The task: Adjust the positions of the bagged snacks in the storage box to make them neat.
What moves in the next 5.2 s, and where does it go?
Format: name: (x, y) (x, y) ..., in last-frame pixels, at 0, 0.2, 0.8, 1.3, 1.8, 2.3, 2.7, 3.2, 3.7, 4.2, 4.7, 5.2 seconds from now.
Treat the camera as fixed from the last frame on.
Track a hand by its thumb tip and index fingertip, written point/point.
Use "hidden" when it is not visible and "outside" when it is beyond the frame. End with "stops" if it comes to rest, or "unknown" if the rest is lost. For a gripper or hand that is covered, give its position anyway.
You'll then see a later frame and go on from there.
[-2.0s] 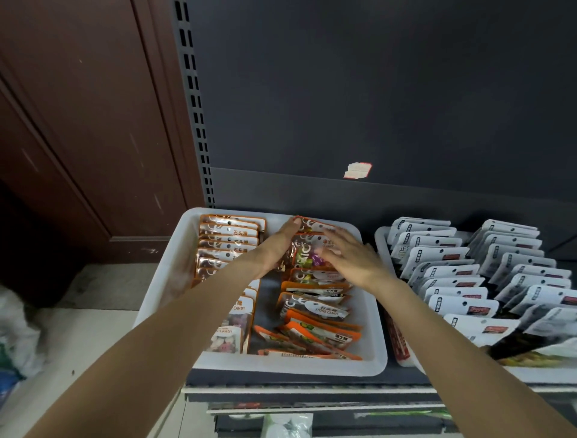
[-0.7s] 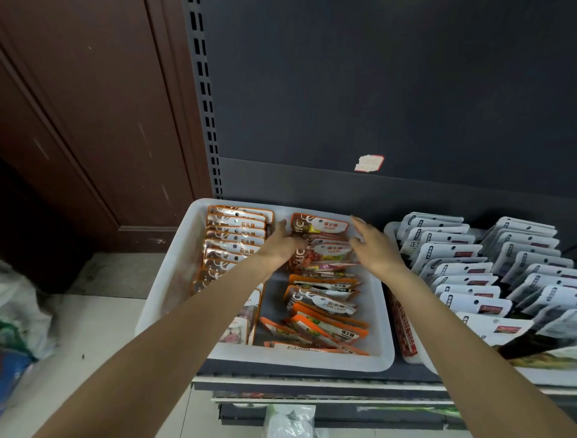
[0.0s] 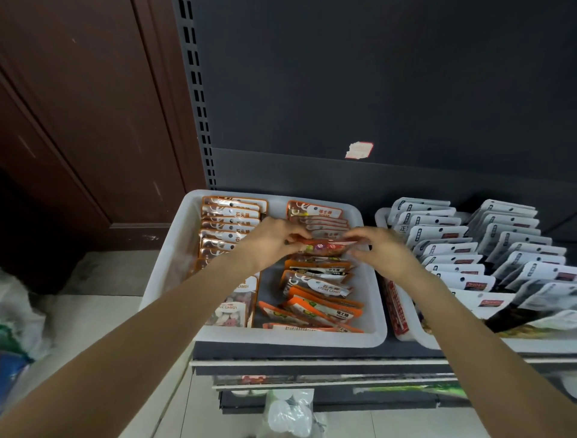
orange stone candy bag: (317, 265) (317, 265) (317, 265) (319, 267) (315, 269) (323, 273) (323, 274) (326, 261) (334, 263) (337, 262) (353, 252) (350, 256)
orange stone candy bag: (317, 284) (317, 284) (317, 284) (317, 284) (317, 284) (317, 284) (317, 284) (317, 284) (324, 281) (325, 280) (325, 263) (322, 258)
left hand: (303, 247)/(310, 234) (297, 232)/(304, 226) (306, 269)/(315, 254) (301, 294)/(307, 283) (297, 301)/(306, 286) (298, 292)/(311, 256) (300, 297)/(314, 276) (297, 296)/(309, 275) (303, 285)/(307, 270) (308, 266)/(312, 263) (312, 227)/(315, 229) (298, 209)/(302, 208)
right hand: (349, 249)/(339, 234) (344, 235)/(339, 232) (355, 260)/(349, 253) (344, 269)/(341, 265) (349, 265)/(344, 266) (342, 271)/(344, 277) (345, 288)/(346, 293) (352, 239)/(351, 243) (367, 247)/(363, 252) (364, 243)/(365, 249) (364, 229)/(365, 234) (346, 232)/(349, 229)

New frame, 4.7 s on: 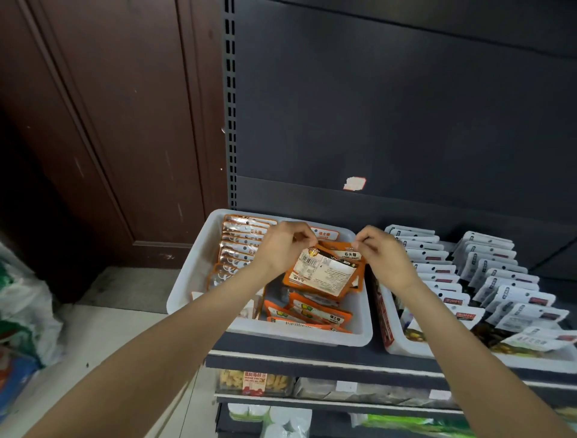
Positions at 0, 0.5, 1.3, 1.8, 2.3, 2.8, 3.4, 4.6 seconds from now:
orange stone candy bag: (343, 260) (339, 261) (334, 228) (276, 242) (260, 268) (267, 256) (266, 251) (239, 271)
orange stone candy bag: (322, 273) (318, 268) (274, 227) (265, 233) (222, 245) (218, 258) (227, 261) (227, 287)
left hand: (311, 238)/(314, 241) (300, 223)/(304, 223) (271, 215)/(267, 208) (273, 241)/(271, 222) (216, 237)/(220, 221) (208, 251)/(216, 247) (217, 241)/(223, 243) (218, 264)/(231, 257)
right hand: (353, 243)/(353, 246) (338, 243)/(339, 240) (347, 219)/(347, 219) (279, 243)/(274, 221) (268, 239)/(273, 238) (293, 234)/(296, 227) (288, 242)/(287, 233) (262, 268)/(260, 257)

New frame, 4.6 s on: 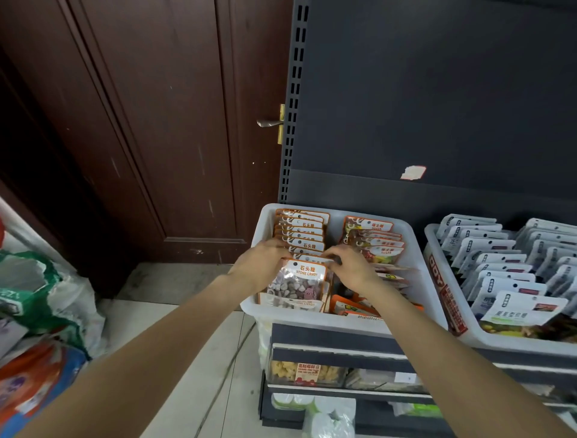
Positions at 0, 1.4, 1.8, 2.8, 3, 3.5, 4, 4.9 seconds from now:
bunch of stone candy bags: (301, 219) (301, 219) (301, 219) (301, 223) (296, 225) (290, 231) (301, 235) (304, 233)
left hand: (285, 259)/(294, 252) (291, 286)/(302, 250) (300, 278)/(309, 247) (297, 255)/(291, 225) (300, 264)/(294, 235) (291, 290)/(295, 245) (293, 244)/(281, 215) (285, 239)/(279, 212)
right hand: (326, 263)/(320, 251) (313, 265)/(304, 261) (326, 255)/(322, 230) (316, 230)/(323, 207) (314, 230)/(317, 220) (316, 229)/(313, 228) (323, 237)/(327, 220) (324, 229)/(321, 227)

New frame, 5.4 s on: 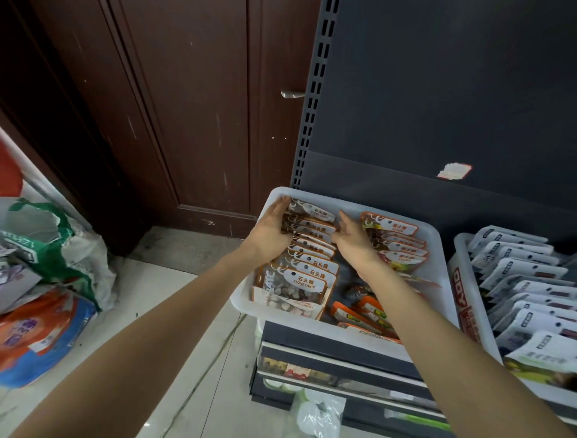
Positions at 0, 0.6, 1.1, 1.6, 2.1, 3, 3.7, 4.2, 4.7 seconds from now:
orange fruit candy bag: hidden (403, 285) (403, 285) (400, 284) (398, 275) (397, 259) stops
orange stone candy bag: hidden hidden hidden hidden (401, 298) (404, 300) (402, 295) (397, 298) (348, 280)
left hand: (290, 234)/(292, 195) (283, 294)/(294, 250) (297, 282)/(300, 235) (370, 294)/(381, 279) (365, 286)/(370, 279) (375, 304)/(373, 291) (391, 269)/(383, 277) (373, 274)/(378, 276) (312, 265)/(329, 259)
right hand: (331, 232)/(340, 208) (324, 266)/(326, 269) (340, 264)/(332, 241) (426, 301)/(416, 273) (421, 262)/(420, 254) (426, 297)/(428, 298) (410, 292)/(401, 294) (419, 292)/(409, 282) (380, 285)/(377, 258)

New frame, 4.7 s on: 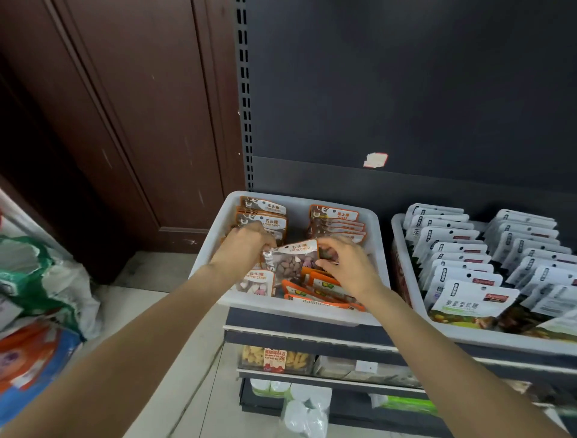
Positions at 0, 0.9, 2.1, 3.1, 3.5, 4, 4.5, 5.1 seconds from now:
orange stone candy bag: (291, 259) (251, 258) (244, 250) stops
orange fruit candy bag: hidden (335, 275) (333, 262) (337, 264) (335, 251) (340, 242) (340, 242) hidden
orange fruit candy bag: (326, 284) (326, 284) (326, 284) (326, 284) (326, 284) (344, 277) (357, 273) (348, 269)
left hand: (259, 250)/(275, 244) (224, 265)/(229, 264) (307, 286)/(308, 282) (313, 271)/(313, 267) (303, 256)/(307, 255) (328, 251)/(325, 230) (336, 280)/(338, 257) (359, 292)/(354, 262)
right hand: (318, 260)/(314, 238) (266, 262)/(266, 268) (363, 253)/(361, 257) (348, 273)/(346, 247) (350, 252)/(346, 237) (353, 259)/(355, 265) (382, 254)/(385, 263) (357, 261)/(355, 266)

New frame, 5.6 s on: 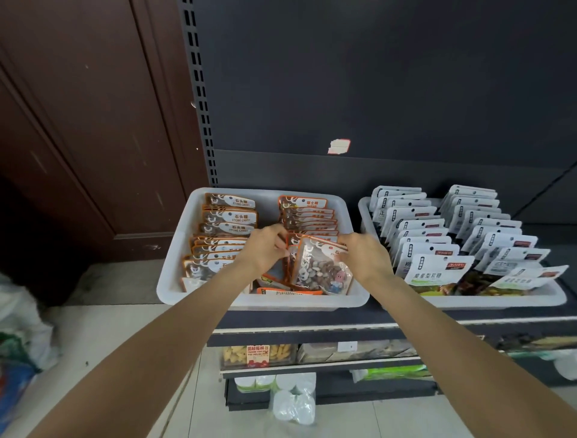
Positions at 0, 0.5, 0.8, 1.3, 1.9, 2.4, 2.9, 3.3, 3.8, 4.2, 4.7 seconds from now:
orange stone candy bag: (323, 267) (315, 282) (336, 279) (345, 285) (302, 277) (302, 277) (302, 277) (302, 277) (311, 258) (314, 253) (226, 269)
orange fruit candy bag: (275, 284) (277, 280) (298, 276) (292, 268) (272, 255) (293, 271) (286, 281) (270, 277) (293, 272) (298, 273) (275, 279)
orange fruit candy bag: (288, 292) (298, 283) (304, 277) (304, 264) (330, 262) (320, 260) (330, 269) (316, 274) (318, 284) stops
left hand: (289, 251)/(290, 237) (287, 290)/(290, 282) (297, 247)/(301, 246) (281, 243)/(282, 242) (259, 231)/(258, 215) (279, 248)/(278, 243) (278, 266)/(282, 268) (267, 258)/(270, 259) (298, 271)/(297, 255) (295, 275)/(300, 260) (215, 280)/(220, 280)
right hand: (341, 252)/(336, 246) (331, 270)/(322, 248) (344, 261)/(337, 262) (345, 261)/(338, 235) (349, 245)/(353, 244) (340, 250)/(324, 244) (332, 251)/(332, 248) (322, 260)/(320, 258) (325, 255)/(318, 248) (308, 241)/(303, 238) (269, 242)/(264, 242)

